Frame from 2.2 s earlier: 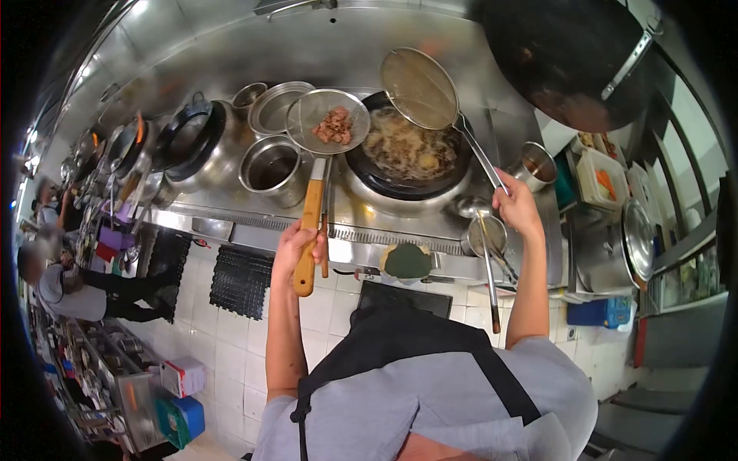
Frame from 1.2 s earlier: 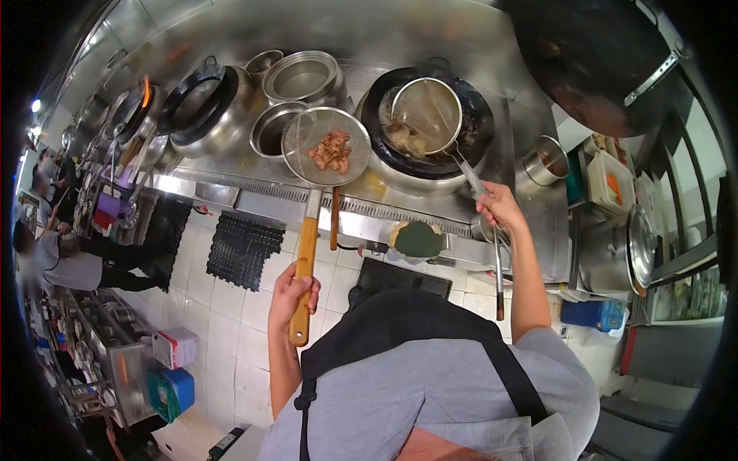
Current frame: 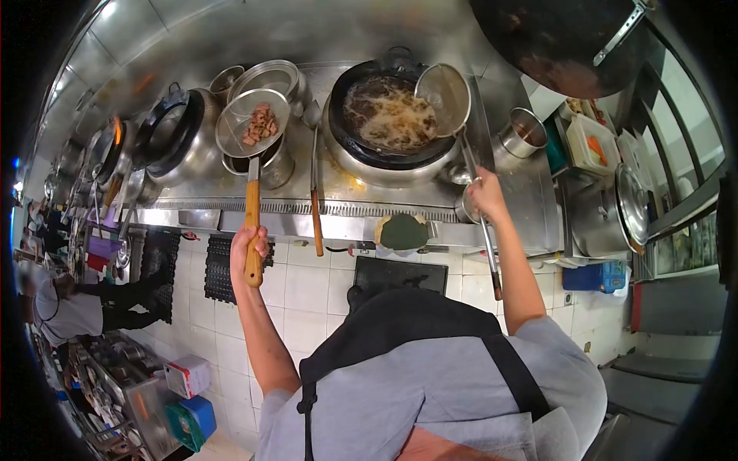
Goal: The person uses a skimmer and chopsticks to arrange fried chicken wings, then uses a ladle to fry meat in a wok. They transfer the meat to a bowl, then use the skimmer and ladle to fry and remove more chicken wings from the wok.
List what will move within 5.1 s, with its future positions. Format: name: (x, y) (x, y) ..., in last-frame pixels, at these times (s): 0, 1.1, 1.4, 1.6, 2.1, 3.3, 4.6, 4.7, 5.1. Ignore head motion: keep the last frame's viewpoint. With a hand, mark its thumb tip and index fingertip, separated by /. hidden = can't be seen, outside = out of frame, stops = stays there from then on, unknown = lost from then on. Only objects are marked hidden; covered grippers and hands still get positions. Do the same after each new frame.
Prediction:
large mesh strainer with wooden handle: (253, 152) (252, 156) (252, 156) (252, 156) (252, 156) (252, 156) (252, 156) (252, 156) (227, 141)
fine mesh skimmer with metal handle: (451, 115) (438, 118) (449, 112) (449, 106) (417, 123) (228, 54) (404, 117) stops
long steel ladle: (485, 234) (485, 234) (485, 234) (485, 234) (485, 234) (485, 234) (485, 234) (491, 205) (360, 93)
small brown meat pieces: (259, 124) (253, 129) (253, 129) (253, 129) (253, 129) (253, 129) (253, 129) (253, 129) (247, 111)
left hand: (253, 228)/(256, 229) (416, 253)/(422, 255) (416, 245)/(421, 244) (402, 247)/(407, 244) (420, 249)/(423, 251) (303, 352)/(303, 350) (232, 246)/(248, 237) (241, 232)/(254, 225) (218, 222)/(222, 215)
right hand: (477, 185)/(478, 167) (490, 187)/(485, 169) (511, 180)/(507, 163) (516, 167)/(510, 151) (486, 170)/(478, 159) (236, 74)/(236, 67) (487, 261)/(492, 256) (486, 257)/(491, 254) (369, 183)/(373, 157)

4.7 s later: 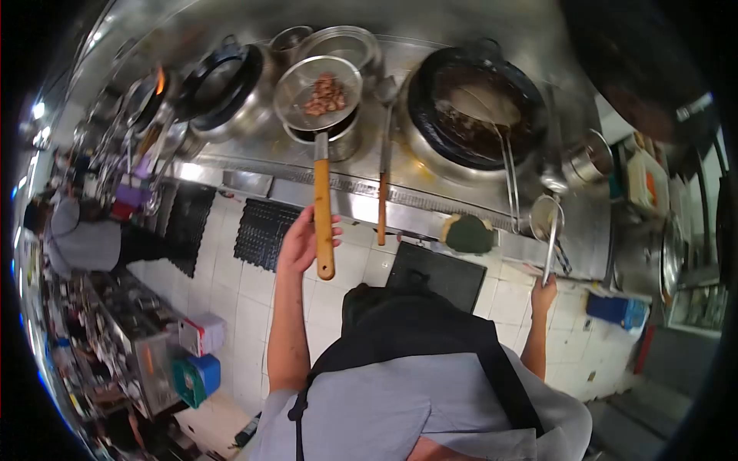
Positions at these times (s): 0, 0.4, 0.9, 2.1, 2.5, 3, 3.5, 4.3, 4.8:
large mesh strainer with wooden handle: (321, 126) (305, 106) (304, 112) (318, 114) stops
long steel ladle: (555, 225) (458, 81) (301, 137) (146, 328) (109, 346) (94, 345) (104, 345) (159, 319) (277, 350)
small brown meat pieces: (325, 96) (321, 75) (328, 87) (161, 293) (117, 343) (95, 346) (107, 350) hidden hidden
left hand: (306, 212)/(321, 205) (282, 200)/(286, 191) (267, 193)/(272, 187) (278, 393)/(280, 392) (244, 388)/(246, 386) (232, 381)/(237, 381) (214, 386)/(219, 387) (207, 398)/(208, 395) (209, 339)/(209, 333)
right hand: (540, 275)/(545, 273) (469, 189)/(477, 162) (317, 157)/(309, 154) (160, 325)/(160, 328) (117, 337)/(119, 341) (103, 345)/(103, 344) (112, 341)/(112, 339) (176, 326)/(176, 325) (288, 349)/(289, 356)

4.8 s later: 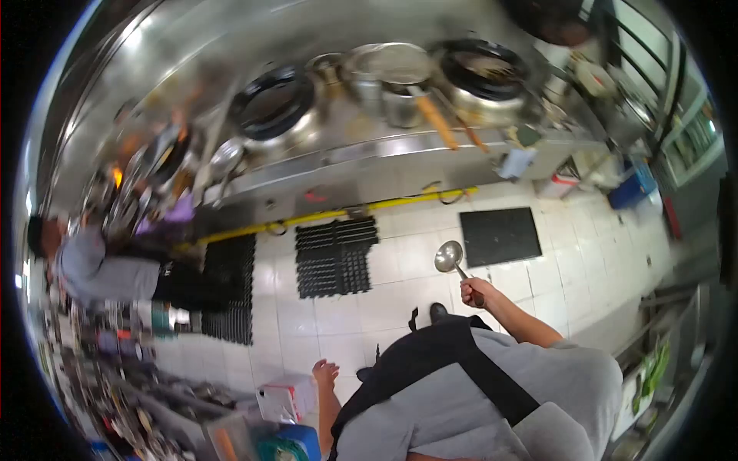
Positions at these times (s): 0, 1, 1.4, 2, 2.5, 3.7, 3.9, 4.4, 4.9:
fine mesh skimmer with metal handle: (498, 71) (498, 71) (498, 71) (498, 71) (513, 57) (503, 54) (502, 55) (519, 63) (519, 63)
long steel ladle: (460, 272) (583, 121) (566, 101) (575, 102) stops
left hand: (331, 364)/(326, 359) (437, 221)/(438, 221) (444, 205)/(442, 204) (489, 229)/(487, 232) (484, 150)/(483, 152) (503, 260)/(502, 266) (504, 261)/(506, 266) (500, 223)/(499, 225) (448, 201)/(448, 199)
right hand: (460, 281)/(467, 284) (581, 160)/(581, 156) (574, 139)/(577, 127) (542, 97)/(540, 85) (543, 78)/(539, 78) (547, 78)/(538, 71) (544, 78)/(535, 73) (567, 84)/(558, 79) (555, 73)/(555, 74)

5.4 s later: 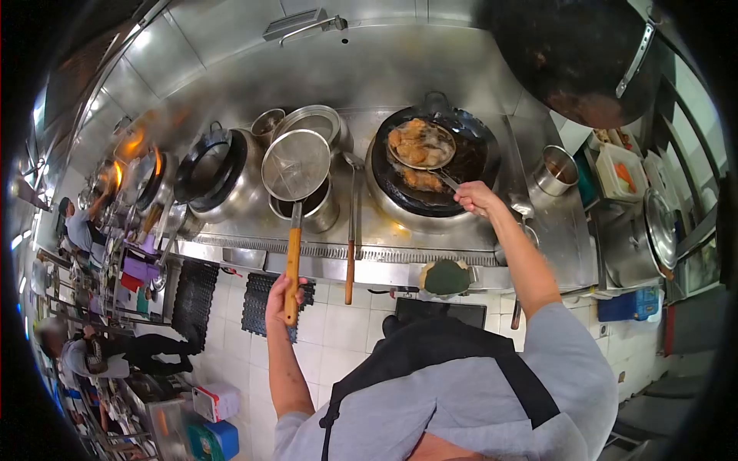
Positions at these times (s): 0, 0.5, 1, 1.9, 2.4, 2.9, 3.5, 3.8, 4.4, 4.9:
large mesh strainer with wooden handle: (297, 195) (349, 163) (375, 175) (348, 195) (401, 173) (311, 189) (295, 203) (290, 207) stops
fine mesh skimmer with metal handle: (429, 157) (460, 144) (490, 131) (450, 156) (437, 104) (488, 152) (431, 151) (430, 142) (277, 69) (328, 87)
golden fried chicken wings: (417, 145) (436, 126) (392, 148) (363, 166) (409, 145) (318, 162) (300, 176) stops
left hand: (289, 279)/(295, 273) (351, 260)/(348, 244) (361, 269)/(364, 258) (345, 287)/(347, 274) (377, 258)/(383, 247) (304, 275)/(307, 269) (270, 290)/(286, 279) (244, 300)/(263, 286) (308, 365)/(310, 366) (296, 353)/(299, 352)
right hand: (458, 190)/(459, 194) (495, 201)/(489, 196) (525, 198)/(521, 183) (486, 203)/(481, 201) (488, 185)/(484, 166) (516, 198)/(516, 190) (451, 188)/(453, 194) (450, 182)/(449, 187) (275, 112)/(274, 100) (327, 128)/(327, 127)

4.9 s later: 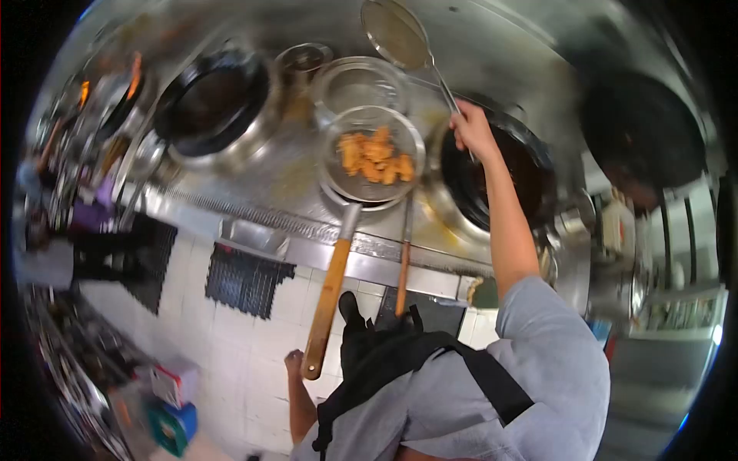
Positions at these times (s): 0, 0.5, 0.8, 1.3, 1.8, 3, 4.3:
fine mesh skimmer with metal handle: (412, 48) (592, 206) stops
wooden chopstick: (547, 260) (547, 260) (547, 260) (542, 255) (556, 272) (510, 226) (405, 144)
left hand: (298, 350)/(301, 348) (346, 349)/(346, 348) (371, 355)/(368, 351) (345, 385)/(344, 381) (254, 260)/(254, 255) (336, 173)/(334, 161) (336, 162)/(335, 140)
right hand: (453, 115)/(447, 111) (594, 268)/(592, 267) (611, 275)/(613, 274) (545, 253)/(546, 253) (571, 272)/(568, 274) (537, 230)/(533, 226) (419, 138)/(416, 141)

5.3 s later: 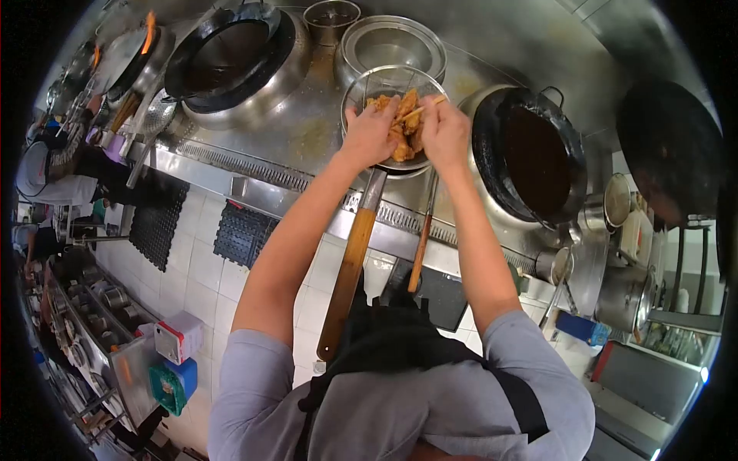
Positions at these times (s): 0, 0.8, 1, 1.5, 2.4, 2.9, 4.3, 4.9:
wooden chopstick: (420, 109) (409, 98) (438, 84) (427, 91) (462, 85) (444, 111) (467, 108) (443, 102)
left hand: (392, 139)/(397, 99) (372, 111)/(375, 107) (373, 107)/(376, 103) (398, 109)/(401, 99) (407, 114)/(405, 104) (419, 135)/(420, 102) (419, 135)/(419, 117) (352, 218)/(342, 208)
right hand: (427, 104)/(426, 106) (414, 92)/(410, 95) (452, 76)/(446, 78) (430, 83)/(428, 87) (465, 82)/(461, 87) (447, 109)/(446, 115) (478, 102)/(473, 107) (453, 96)/(447, 99)

